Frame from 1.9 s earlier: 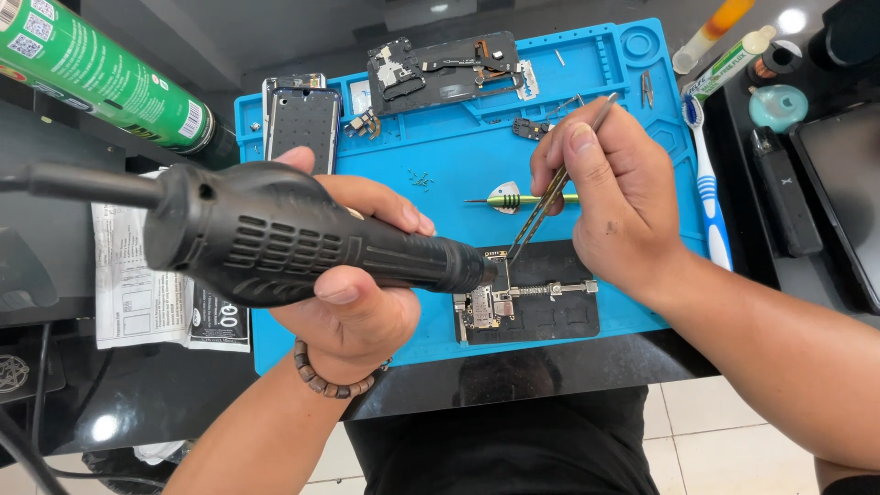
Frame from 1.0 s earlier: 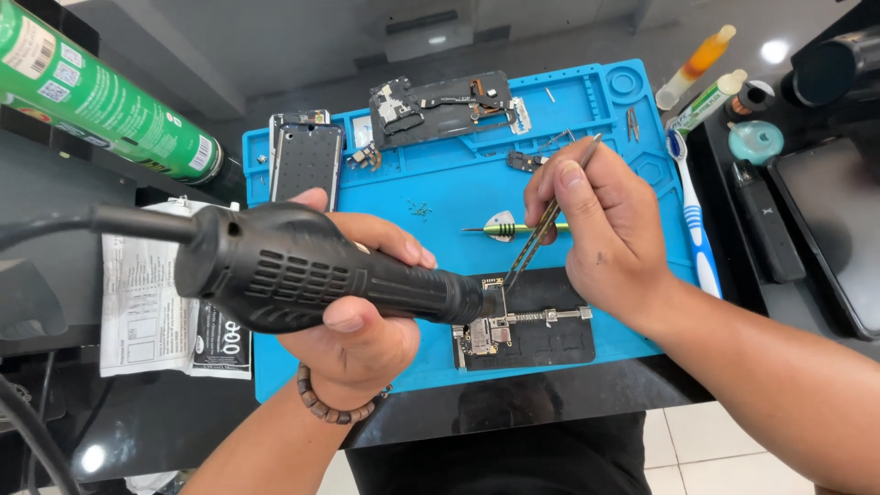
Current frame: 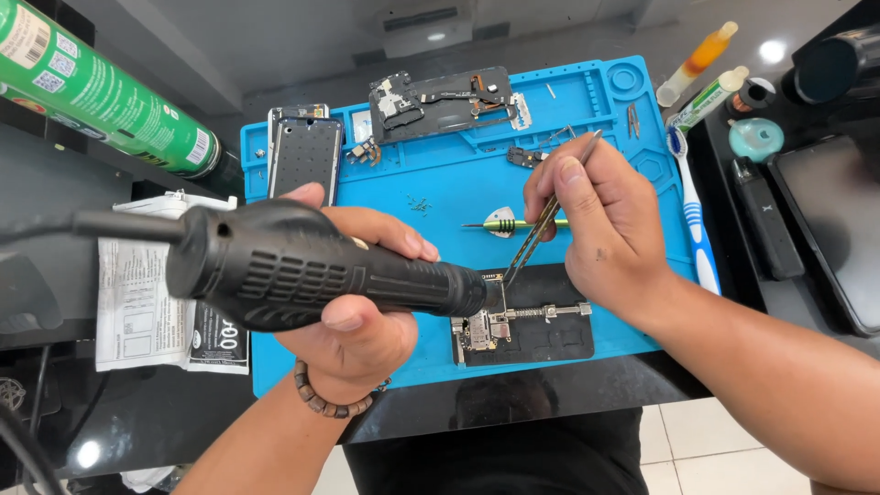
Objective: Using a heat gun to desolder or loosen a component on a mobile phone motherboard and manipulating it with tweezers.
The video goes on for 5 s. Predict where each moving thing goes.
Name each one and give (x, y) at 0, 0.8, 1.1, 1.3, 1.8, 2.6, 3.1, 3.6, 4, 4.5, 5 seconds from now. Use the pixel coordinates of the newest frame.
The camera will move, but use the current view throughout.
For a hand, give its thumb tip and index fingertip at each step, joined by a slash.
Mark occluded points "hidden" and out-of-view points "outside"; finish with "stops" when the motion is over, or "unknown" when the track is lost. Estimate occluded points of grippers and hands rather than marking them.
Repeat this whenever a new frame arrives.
black heat gun: (322, 271) (316, 274) (320, 275) (311, 277) (328, 277) (311, 277) (317, 267) (309, 267) (308, 267) (319, 267) (300, 266)
left hand: (343, 307)/(321, 213) (347, 308)/(314, 206) (351, 310)/(316, 206) (341, 313)/(337, 219) (352, 312)/(327, 220) (347, 310)/(330, 217) (352, 295)/(320, 188) (347, 300)/(332, 212) (346, 302)/(308, 201) (351, 300)/(313, 199) (330, 299)/(298, 196)

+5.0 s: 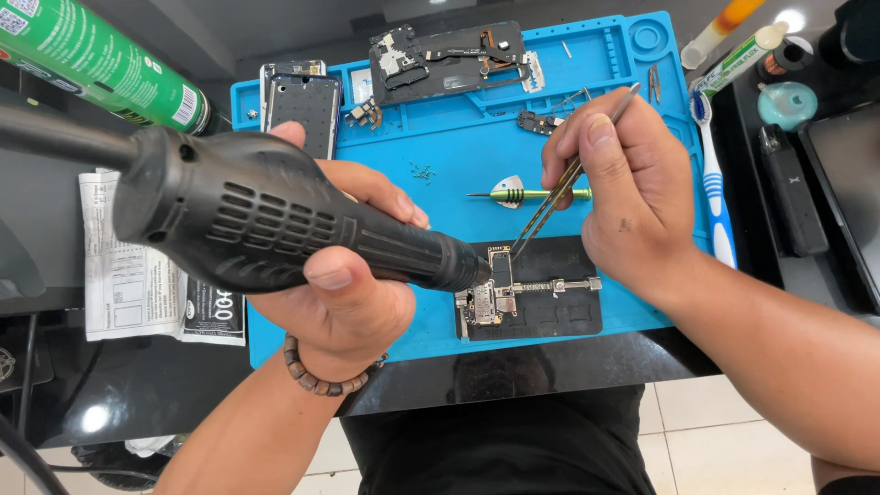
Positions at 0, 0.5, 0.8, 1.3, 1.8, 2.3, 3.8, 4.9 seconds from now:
black heat gun: (296, 227) (310, 221) (319, 222) (317, 227) (326, 223) (325, 217) (318, 218) (308, 222)
left hand: (330, 264)/(292, 150) (341, 255)/(305, 132) (350, 255)/(317, 133) (360, 259)/(325, 161) (358, 259)/(317, 141) (355, 245)/(322, 133) (350, 247)/(309, 134) (342, 253)/(305, 135)

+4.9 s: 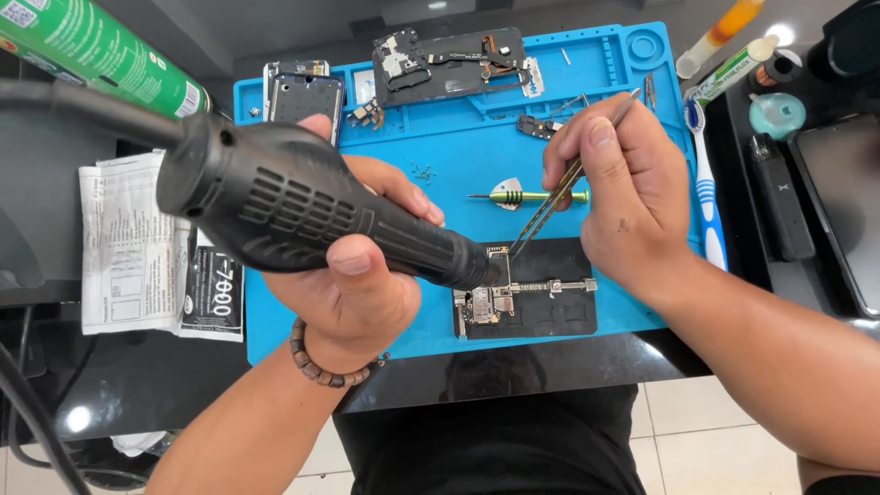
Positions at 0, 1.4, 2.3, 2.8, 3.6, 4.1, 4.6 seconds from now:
black heat gun: (319, 216) (323, 218) (335, 226) (317, 209) (307, 146) (301, 121) (321, 141)
metal tweezers with yellow markings: (573, 172) (576, 173) (572, 175) (576, 166) (578, 129) (635, 263) (592, 307)
left hand: (355, 245)/(315, 132) (358, 248)/(328, 147) (367, 255)/(321, 147) (339, 234)/(299, 144) (316, 147)/(313, 112) (343, 147)/(307, 76) (364, 176)/(300, 90)
right hand: (599, 125)/(571, 160) (598, 128)/(575, 161) (594, 126)/(569, 162) (602, 121)/(570, 153) (568, 125)/(591, 108) (635, 281)/(662, 256) (601, 338)/(594, 303)

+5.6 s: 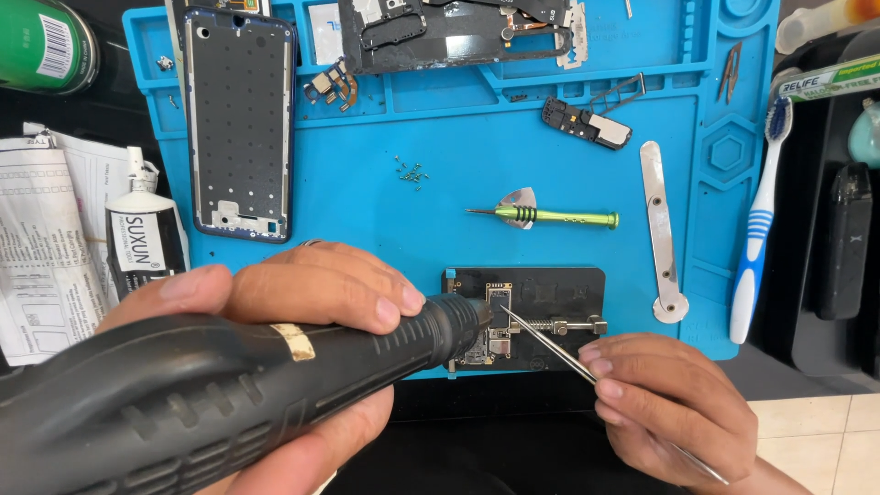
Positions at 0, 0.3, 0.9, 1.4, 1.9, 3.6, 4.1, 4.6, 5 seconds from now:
black heat gun: (236, 392) (237, 392) (239, 392) (240, 391) (232, 403) hidden hidden (252, 413) (211, 452)
metal tweezers with yellow markings: (612, 393) (614, 393) (611, 389) (621, 391) (630, 393) (641, 394) (630, 390) stops
right hand: (599, 401)/(600, 381) (601, 396)/(599, 378) (602, 391)/(599, 377) (616, 396)/(610, 378) (634, 401)/(622, 382) (647, 402)/(632, 382) (630, 402)/(617, 377) stops

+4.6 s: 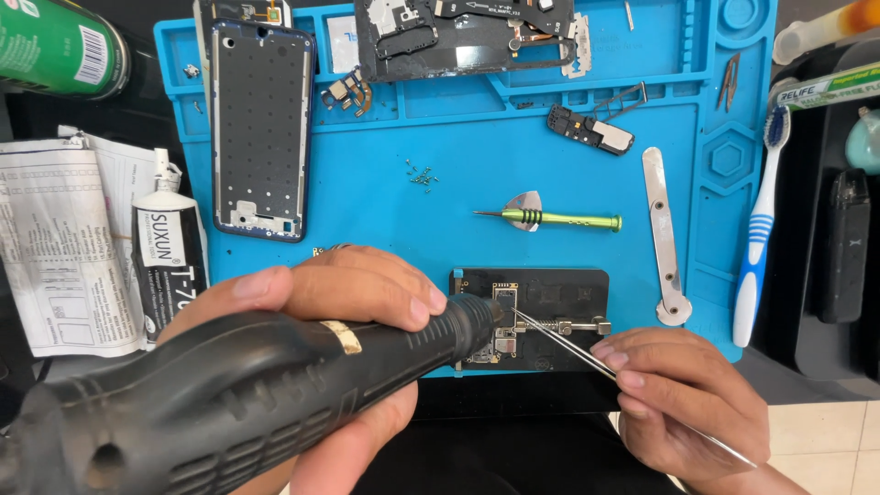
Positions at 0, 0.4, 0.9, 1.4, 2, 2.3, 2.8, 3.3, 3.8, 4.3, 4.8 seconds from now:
black heat gun: (286, 385) (253, 414) (264, 410) (264, 399) (268, 401) (256, 404) (259, 411) (244, 385) (236, 458) (253, 482) (239, 482)
metal tweezers with yellow markings: (634, 389) (636, 392) (639, 399) (628, 396) (628, 395) (631, 396) (634, 393) (666, 386) (654, 217) (636, 264) (627, 255)
left hand: (395, 371)/(259, 275) (277, 439)/(251, 296) outside/(227, 311) (344, 398)/(287, 363) (330, 379)/(264, 285) (358, 405)/(241, 283) outside/(207, 295) (248, 487)/(227, 262) outside/(209, 305) outside/(237, 294) outside/(251, 296)
right hand: (633, 398)/(619, 376) (633, 397)/(620, 377) (638, 404)/(625, 383) (623, 402)/(611, 382) (626, 396)/(613, 381) (632, 401)/(618, 383) (618, 396)/(616, 382) (681, 401)/(666, 381) (676, 175)/(648, 209) (659, 231)/(622, 241) (639, 227)/(623, 233)

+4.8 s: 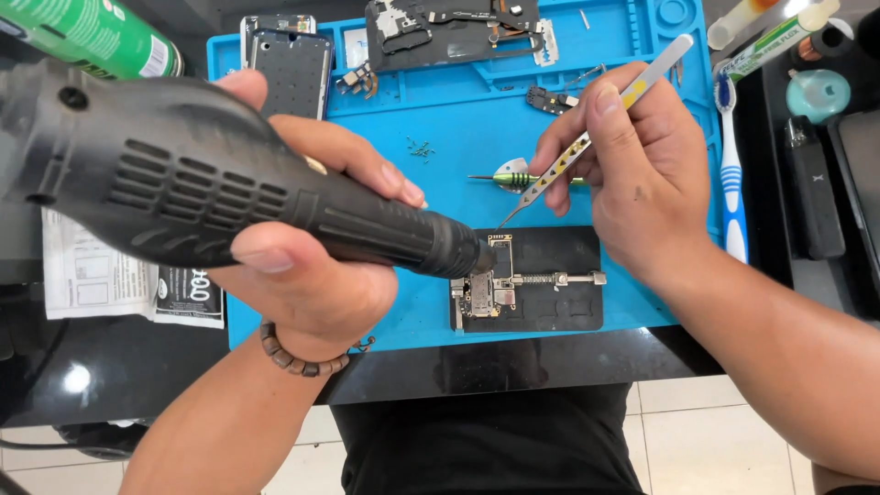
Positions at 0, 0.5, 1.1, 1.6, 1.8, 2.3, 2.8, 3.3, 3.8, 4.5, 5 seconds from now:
black heat gun: (247, 193) (244, 195) (243, 204) (282, 219) (264, 221) (278, 220) (276, 216) (267, 214) (262, 208) (274, 213) (271, 211)
metal tweezers with yellow markings: (594, 133) (575, 129) (571, 136) (573, 132) (570, 136) (569, 137) (568, 139) (572, 141) (574, 132) (573, 135) (571, 139)
left hand: (260, 239)/(271, 88) (267, 244)/(374, 214) (264, 262)/(376, 194) (332, 274)/(405, 228) (310, 276)/(355, 155) (316, 273)/(327, 140) (315, 271)/(323, 142) (306, 265)/(347, 171) (300, 259)/(295, 118) (303, 256)/(317, 145) (295, 260)/(313, 136)
right hand: (596, 93)/(589, 120) (548, 117)/(563, 127) (540, 125)/(558, 141) (544, 123)/(557, 141) (540, 126)/(554, 142) (541, 127)/(555, 144) (552, 119)/(555, 141) (556, 118)/(557, 138) (559, 109)/(561, 132) (554, 118)/(551, 141) (554, 119)/(554, 146)

